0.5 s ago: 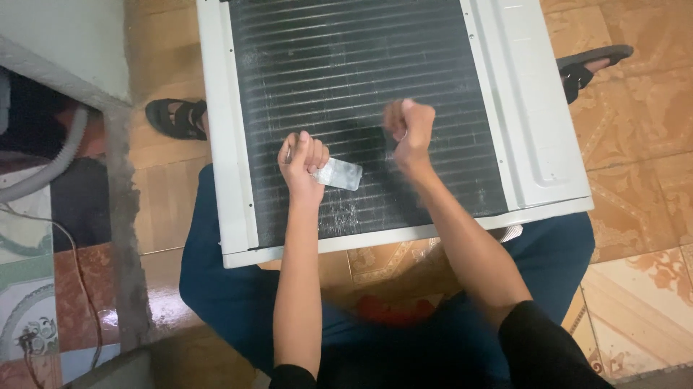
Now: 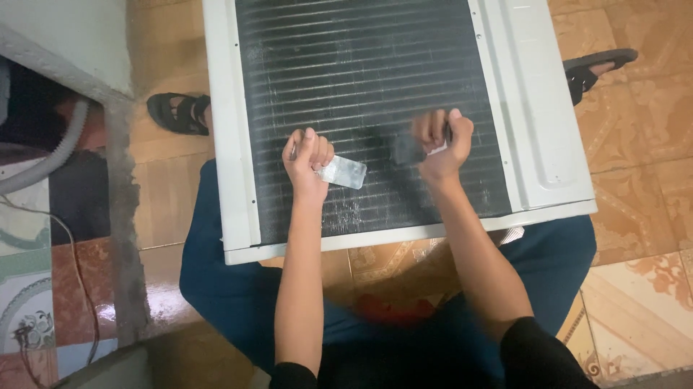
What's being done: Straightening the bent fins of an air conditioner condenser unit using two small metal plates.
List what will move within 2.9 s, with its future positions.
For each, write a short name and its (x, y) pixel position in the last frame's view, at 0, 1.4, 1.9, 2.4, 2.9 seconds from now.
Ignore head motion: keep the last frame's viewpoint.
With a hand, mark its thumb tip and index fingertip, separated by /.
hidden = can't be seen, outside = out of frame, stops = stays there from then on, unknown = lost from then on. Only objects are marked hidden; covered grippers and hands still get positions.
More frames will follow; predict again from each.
dark gray bent metal plate: (417, 146) (471, 216) (458, 205) (456, 201) (452, 183)
right hand: (457, 107)/(440, 146) (517, 194)/(487, 223) (431, 206)/(449, 163) (427, 213)/(441, 202) (426, 187)/(430, 174)

